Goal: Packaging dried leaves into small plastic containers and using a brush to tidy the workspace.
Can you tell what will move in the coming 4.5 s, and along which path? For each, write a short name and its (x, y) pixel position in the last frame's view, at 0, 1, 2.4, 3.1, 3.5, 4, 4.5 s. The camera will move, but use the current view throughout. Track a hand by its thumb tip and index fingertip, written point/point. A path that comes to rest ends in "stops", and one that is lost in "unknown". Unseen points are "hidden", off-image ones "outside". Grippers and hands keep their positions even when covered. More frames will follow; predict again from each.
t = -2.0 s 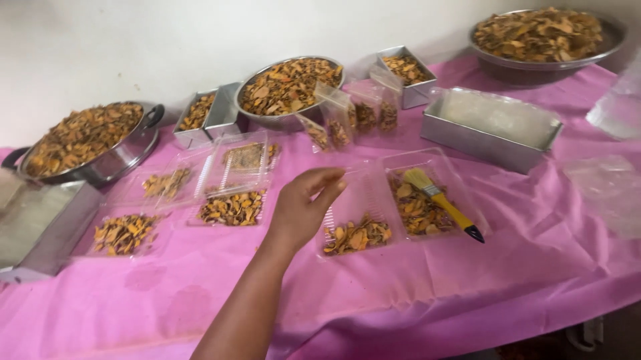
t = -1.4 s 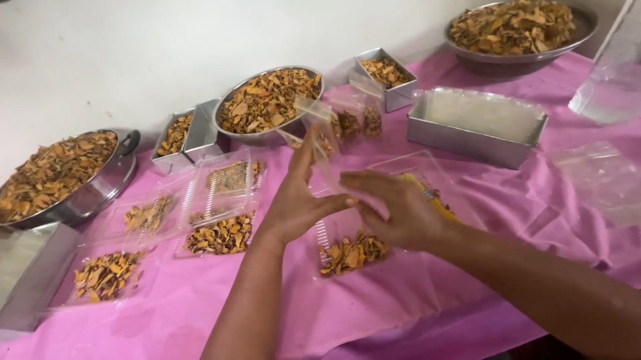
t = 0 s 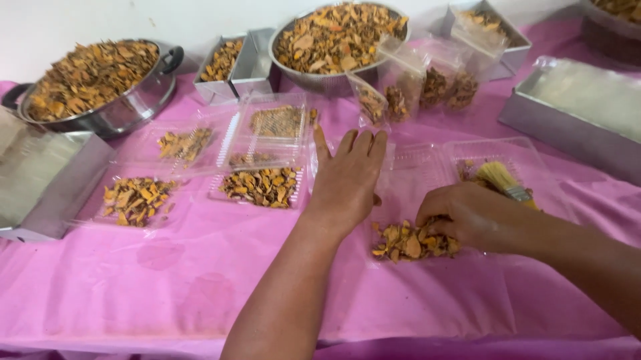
small clear zip bag: (382, 165) (404, 147) (369, 131) (392, 137) (390, 139) (403, 156) (400, 139)
left hand: (373, 203)/(380, 134) (422, 193)/(395, 111) (378, 165)/(357, 92) (414, 175)/(386, 97) (425, 175)/(391, 95) (422, 195)/(417, 124) (422, 186)/(409, 117)
right hand: (430, 230)/(420, 228) (415, 153)/(407, 141) (381, 204)/(372, 194) (432, 114)/(437, 106) (422, 148)/(398, 134) (406, 185)/(407, 195) (399, 149)/(391, 164)

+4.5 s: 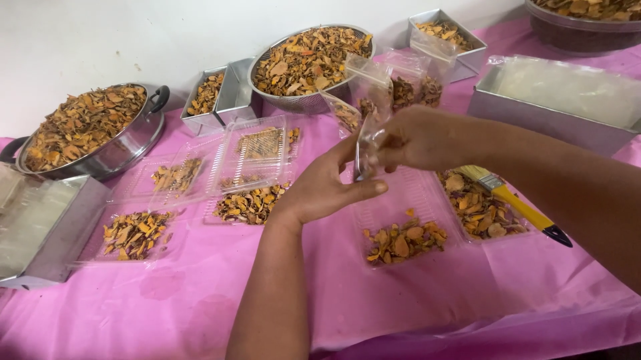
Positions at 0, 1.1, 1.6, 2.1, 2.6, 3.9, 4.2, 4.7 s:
small clear zip bag: (368, 150) (378, 180) (358, 176) (360, 175) (363, 174) (369, 173) (376, 175) (375, 159)
large dried orange leaf piece: hidden hidden hidden hidden hidden (406, 194) (398, 174) (396, 159)
left hand: (391, 190)/(374, 130) (388, 224)/(371, 147) (368, 213)/(359, 155) (365, 215)/(364, 150) (369, 216)/(366, 149) (372, 217)/(363, 137) (387, 220)/(370, 138) (393, 203)/(366, 125)
right hand: (368, 159)/(364, 173) (376, 209)/(366, 219) (410, 190)/(401, 183) (413, 228)/(411, 224) (410, 249)/(392, 233) (402, 195)/(400, 180) (394, 175)/(396, 158) (396, 173)/(385, 149)

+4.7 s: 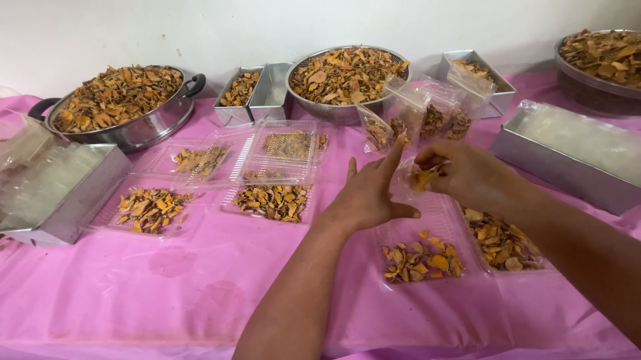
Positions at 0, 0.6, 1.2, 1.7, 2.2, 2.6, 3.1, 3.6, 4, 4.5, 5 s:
small clear zip bag: (406, 174) (398, 165) (393, 171) (379, 143) (379, 144) (371, 147) (393, 161) (408, 180) (404, 179) (367, 142) (387, 154)
pinch of dried leaf pieces: hidden hidden hidden hidden hidden hidden hidden hidden hidden (420, 264) (402, 268)
left hand: (417, 218)/(401, 141) (427, 195)/(388, 115) (423, 194)/(383, 108) (406, 172)/(350, 93) (406, 174)/(353, 93) (367, 159)/(346, 92) (417, 196)/(373, 105) (429, 220)/(405, 121) (427, 215)/(395, 118) (380, 157)/(349, 96) (414, 187)/(365, 104)
right hand: (421, 191)/(413, 167) (421, 171)/(415, 152) (405, 179)/(393, 181) (440, 251)/(411, 240) (445, 259)/(407, 255) (431, 266)/(391, 260) (428, 253)/(417, 251) (442, 174)/(431, 162) (425, 167)/(414, 157) (428, 245)/(406, 224) (419, 267)/(384, 258)

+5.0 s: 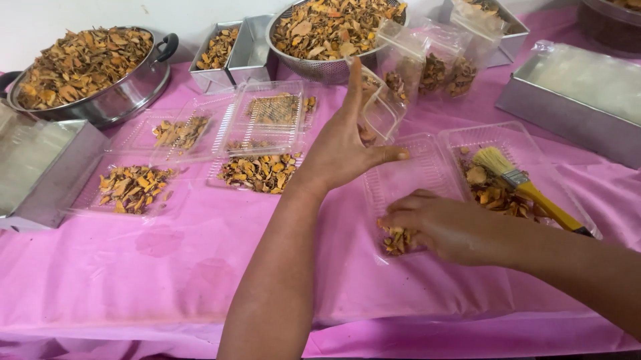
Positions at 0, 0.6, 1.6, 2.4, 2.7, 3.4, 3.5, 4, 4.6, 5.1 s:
small clear zip bag: (379, 115) (387, 129) (399, 129) (396, 137) (399, 144) (406, 163) (409, 167) (393, 153) (403, 142) (382, 133)
pinch of dried leaf pieces: (400, 238) (425, 186) (417, 133) hidden hidden hidden hidden hidden hidden hidden
left hand: (410, 152)/(351, 56) (404, 174)/(387, 79) (423, 168)/(387, 68) (419, 167)/(378, 68) (417, 175)/(385, 86) (398, 134)/(436, 168) (403, 140)/(438, 173) (376, 118)/(424, 152) (413, 176)/(423, 119) (392, 172)/(388, 107)
right hand: (417, 236)/(381, 228) (426, 195)/(413, 181) (423, 115)/(410, 106) (417, 164)/(393, 144) (419, 148)/(398, 158) (429, 166)/(407, 155) (429, 173)/(411, 170) (424, 134)/(419, 135) (422, 156)/(415, 157) (453, 197)/(431, 185)

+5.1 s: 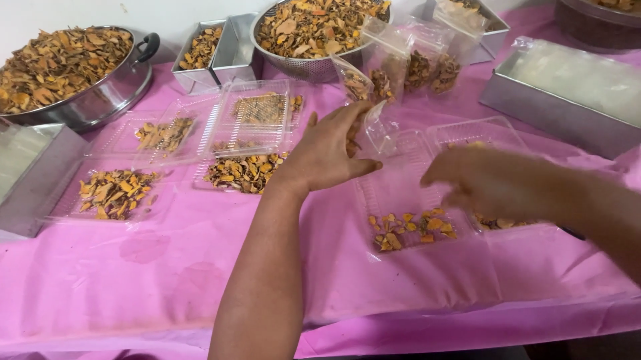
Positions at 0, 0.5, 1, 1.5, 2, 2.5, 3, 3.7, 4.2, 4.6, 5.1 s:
small clear zip bag: (372, 130) (372, 134) (382, 132) (383, 130) (354, 100) (379, 126) (348, 92) (355, 96) (364, 103) (365, 104) (372, 114)
pinch of dried leaf pieces: hidden hidden hidden (388, 234) (388, 234) (388, 234) (388, 234) (382, 225) (383, 232) (393, 219) (397, 230)
left hand: (383, 169)/(377, 104) (374, 172)/(374, 107) (384, 172)/(384, 101) (398, 165)/(384, 92) (382, 136)/(355, 61) (396, 161)/(381, 91) (377, 117)/(346, 54) (384, 120)/(345, 59) (390, 130)/(351, 63) (392, 133)/(353, 62) (397, 148)/(369, 73)
right hand: (443, 192)/(421, 181) (431, 228)/(412, 232) (416, 135)/(415, 114) (419, 112)/(409, 95) (438, 189)/(434, 198) (408, 107)/(403, 98) (409, 206)/(394, 192) (386, 225)/(377, 227) (377, 240)/(375, 239) (405, 216)/(384, 217) (404, 226)/(386, 234)

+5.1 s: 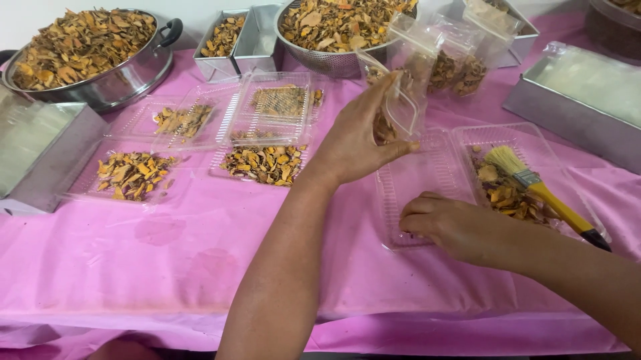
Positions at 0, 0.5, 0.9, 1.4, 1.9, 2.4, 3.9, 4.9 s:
small clear zip bag: (398, 113) (399, 120) (399, 119) (408, 128) (409, 128) (404, 106) (404, 111) (403, 112)
pinch of dried leaf pieces: (413, 232) (417, 227) (429, 194) (437, 108) hidden hidden hidden hidden
left hand: (421, 150)/(397, 72) (414, 159)/(407, 77) (413, 159)/(409, 78) (424, 166)/(418, 91) (433, 161)/(414, 87) (429, 146)/(400, 68) stops
right hand: (419, 229)/(400, 236) (417, 228)/(395, 226) (424, 210)/(413, 203) (433, 115)/(422, 101) (422, 103)/(414, 97) (470, 170)/(457, 156) (437, 225)/(397, 231) (417, 218)/(408, 224)

